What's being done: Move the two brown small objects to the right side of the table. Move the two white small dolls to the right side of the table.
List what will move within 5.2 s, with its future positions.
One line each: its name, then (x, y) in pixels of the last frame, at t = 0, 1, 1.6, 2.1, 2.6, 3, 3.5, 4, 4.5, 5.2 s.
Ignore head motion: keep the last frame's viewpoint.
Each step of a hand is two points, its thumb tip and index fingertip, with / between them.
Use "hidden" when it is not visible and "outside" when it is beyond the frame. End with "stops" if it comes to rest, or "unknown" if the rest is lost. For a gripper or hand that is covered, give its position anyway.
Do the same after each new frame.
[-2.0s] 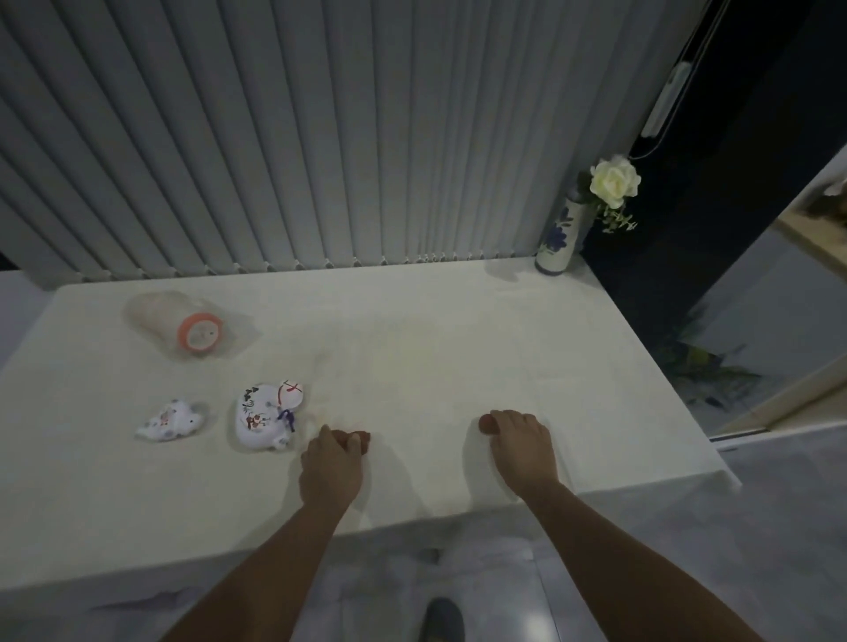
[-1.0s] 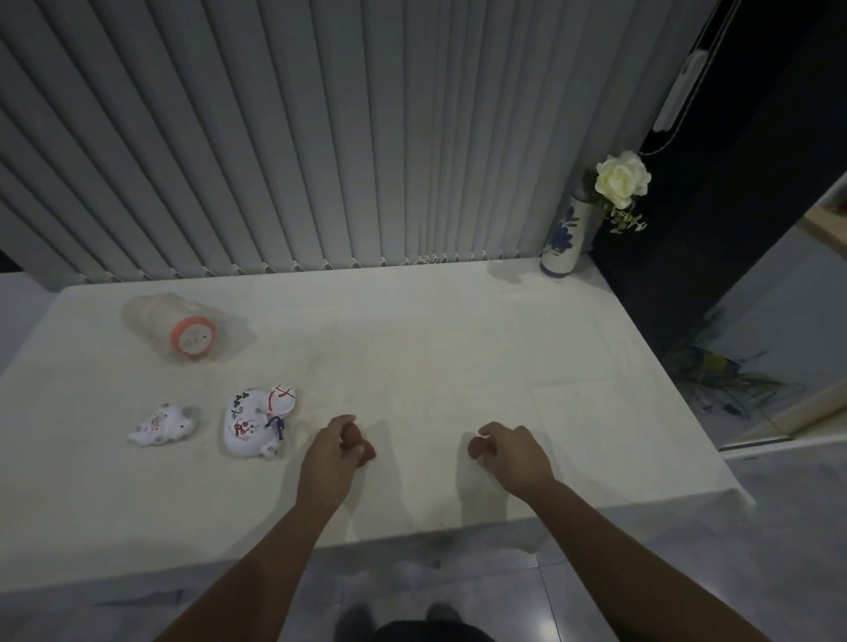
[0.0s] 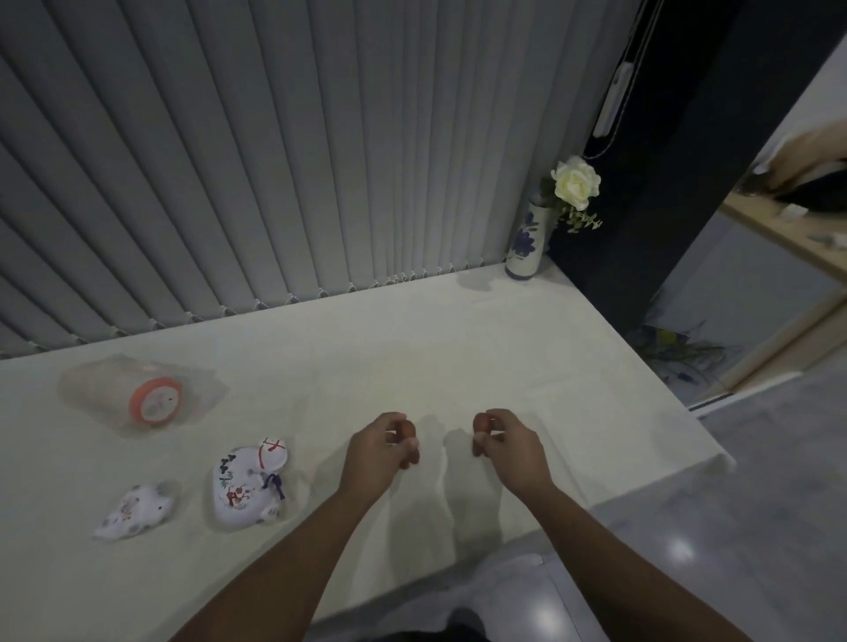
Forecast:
small brown figurine: (408, 439) (492, 365) (500, 370) stops
small brown figurine: (480, 430) (528, 368) (525, 373) stops
small white ceramic figurine: (135, 512) (135, 512) (135, 512) (135, 512) (135, 512) (135, 512) (135, 512) (149, 501) (162, 500) (155, 495)
larger white figurine with red and blue cords: (250, 483) (250, 483) (250, 483) (250, 483) (250, 483) (250, 483) (250, 483) (263, 478) (267, 476) (247, 479)
left hand: (411, 444)/(406, 423) (491, 371)/(497, 350) (499, 375)/(506, 357) (503, 375)/(507, 351) (478, 366)/(473, 340) (385, 380)/(382, 360) (218, 444)/(214, 422) (158, 507)/(137, 489) (153, 529)/(145, 502) (159, 518)/(131, 485)
right hand: (483, 437)/(481, 423) (533, 373)/(529, 355) (529, 380)/(526, 367) (529, 379)/(531, 358) (525, 364)/(533, 341) (452, 369)/(456, 343) (300, 429)/(309, 401) (234, 473)/(264, 477) (215, 478)/(274, 449) (189, 501)/(242, 445)

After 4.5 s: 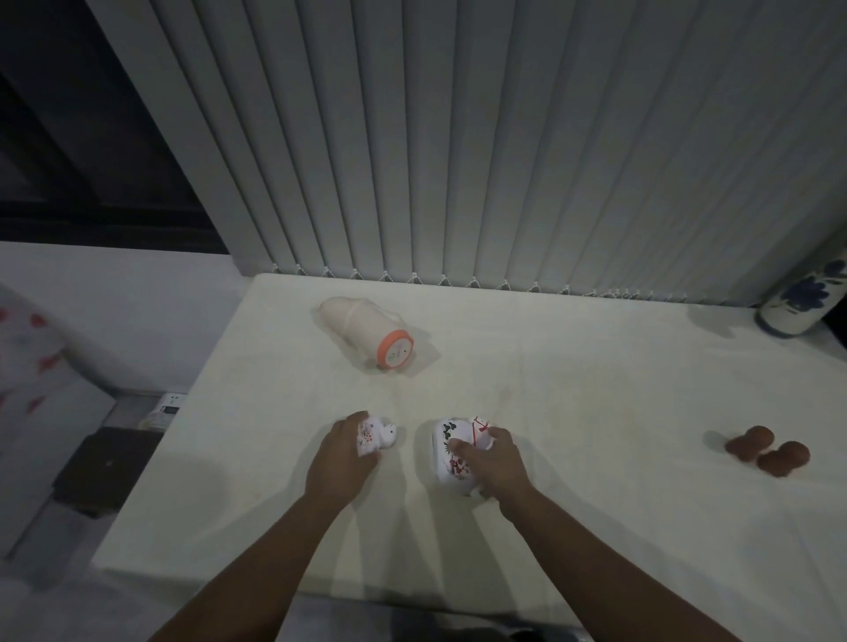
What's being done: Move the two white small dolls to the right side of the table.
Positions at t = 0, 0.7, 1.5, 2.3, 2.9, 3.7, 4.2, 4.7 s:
small white ceramic figurine: (375, 436) (376, 430) (437, 404) (586, 389) (611, 375) (616, 375) stops
larger white figurine with red and blue cords: (459, 450) (445, 446) (512, 424) (670, 417) (671, 405) (677, 403) stops
left hand: (372, 460)/(365, 433) (383, 454)/(364, 415) (454, 427)/(439, 401) (613, 403)/(592, 384) (642, 386)/(610, 368) (643, 383)/(620, 368) (651, 380)/(622, 369) (612, 382)/(585, 362)
right hand: (444, 442)/(484, 432) (423, 455)/(462, 418) (504, 456)/(520, 400) (673, 440)/(689, 384) (692, 455)/(681, 392) (698, 449)/(685, 395) (705, 439)/(686, 388) (671, 425)/(674, 371)

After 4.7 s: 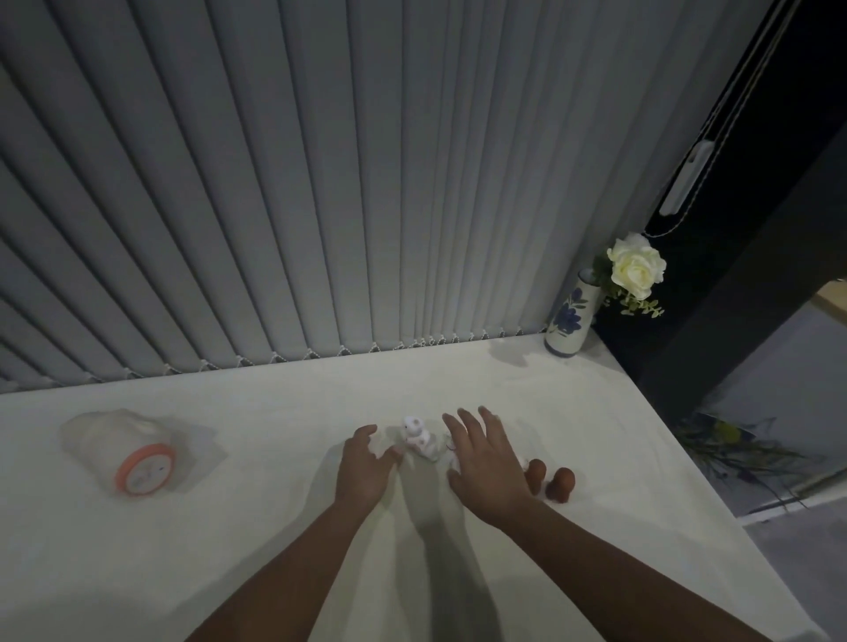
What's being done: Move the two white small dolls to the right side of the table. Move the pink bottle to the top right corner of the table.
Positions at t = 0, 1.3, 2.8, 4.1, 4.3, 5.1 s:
pink doll-shaped bottle: (120, 451) (112, 449) (102, 480) (97, 507) (132, 482) (363, 370)
left hand: (398, 447)/(377, 430) (61, 474)/(58, 471) (61, 452)/(27, 434) (42, 528)/(33, 480) (94, 503)/(78, 453) (356, 377)/(346, 344)
right hand: (453, 482)/(449, 424) (97, 456)/(142, 406) (73, 498)/(120, 450) (75, 553)/(93, 489) (116, 529)/(129, 471) (364, 396)/(375, 356)

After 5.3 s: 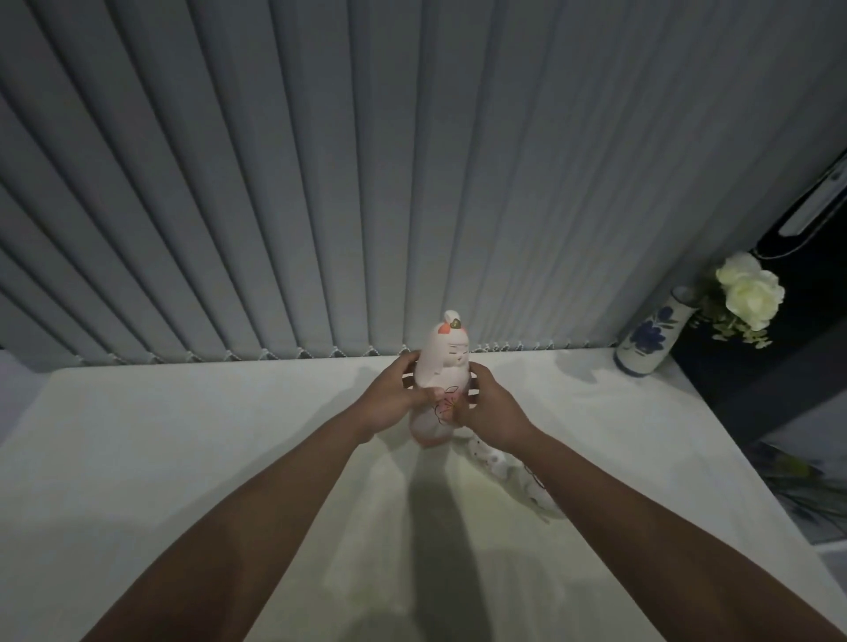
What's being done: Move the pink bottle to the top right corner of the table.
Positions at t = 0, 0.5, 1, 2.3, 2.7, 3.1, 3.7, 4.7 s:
pink doll-shaped bottle: (441, 380) (447, 386) (438, 390) (493, 348) (586, 333) (620, 330) (614, 330) (616, 323)
left hand: (443, 394)/(434, 358) (437, 403)/(444, 359) (425, 406)/(426, 364) (479, 385)/(478, 326) (589, 370)/(573, 308) (624, 357)/(614, 307) (613, 353)/(605, 306) (613, 343)/(596, 307)
right hand: (448, 408)/(458, 370) (429, 417)/(462, 389) (445, 419)/(458, 398) (510, 381)/(506, 337) (605, 359)/(608, 317) (641, 355)/(639, 314) (633, 351)/(638, 312) (631, 341)/(646, 324)

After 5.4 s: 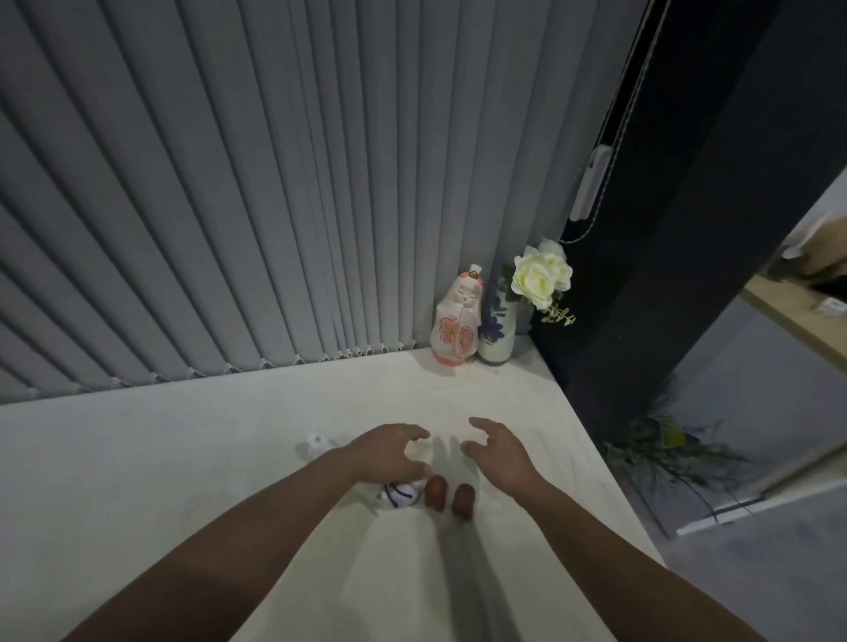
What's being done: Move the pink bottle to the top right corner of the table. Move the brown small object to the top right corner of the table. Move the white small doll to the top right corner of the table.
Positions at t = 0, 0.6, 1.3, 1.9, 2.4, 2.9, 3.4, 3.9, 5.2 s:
small brown figurine: (435, 492) (440, 492) (459, 476) (504, 441) (513, 391) stops
small brown figurine: (463, 500) (463, 496) (506, 474) (557, 430) (538, 383) stops
small white ceramic figurine: (319, 445) (319, 445) (319, 445) (319, 445) (319, 445) (319, 445) (319, 445) (319, 445) (330, 459)
larger white figurine with red and blue cords: (396, 494) (396, 494) (396, 494) (396, 494) (396, 494) (396, 494) (396, 494) (396, 494) (368, 471)
left hand: (430, 469)/(428, 431) (426, 500)/(436, 487) (461, 485)/(457, 459) (515, 452)/(505, 428) (520, 395)/(507, 376) (525, 389)/(515, 371) (528, 394)/(519, 373) (512, 401)/(498, 371) (309, 457)/(331, 437)
right hand: (463, 443)/(471, 420) (459, 505)/(461, 477) (502, 488)/(504, 461) (564, 442)/(554, 422) (542, 391)/(534, 374) (538, 390)/(533, 375) (539, 391)/(534, 376) (558, 391)/(544, 365) (367, 483)/(377, 459)

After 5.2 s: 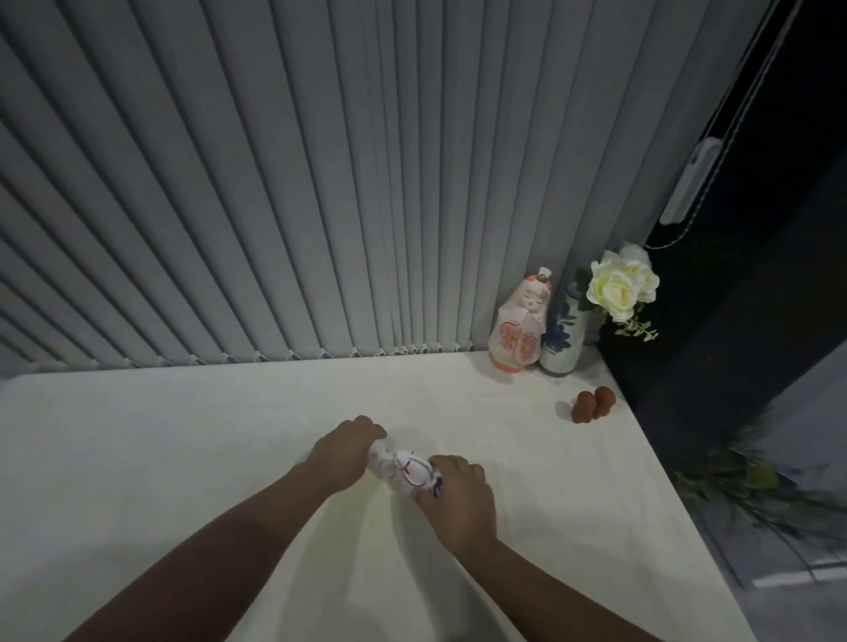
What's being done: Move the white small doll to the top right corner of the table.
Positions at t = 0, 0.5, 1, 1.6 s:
small white ceramic figurine: (380, 457) (394, 439) (454, 389) (471, 381)
larger white figurine with red and blue cords: (417, 474) (431, 461) (507, 401) (511, 392)
left hand: (360, 453)/(382, 435) (379, 430)/(393, 414) (439, 381)/(451, 367) (457, 372)/(471, 359)
right hand: (416, 487)/(427, 463) (434, 460)/(432, 449) (518, 392)/(514, 384) (520, 384)/(517, 380)

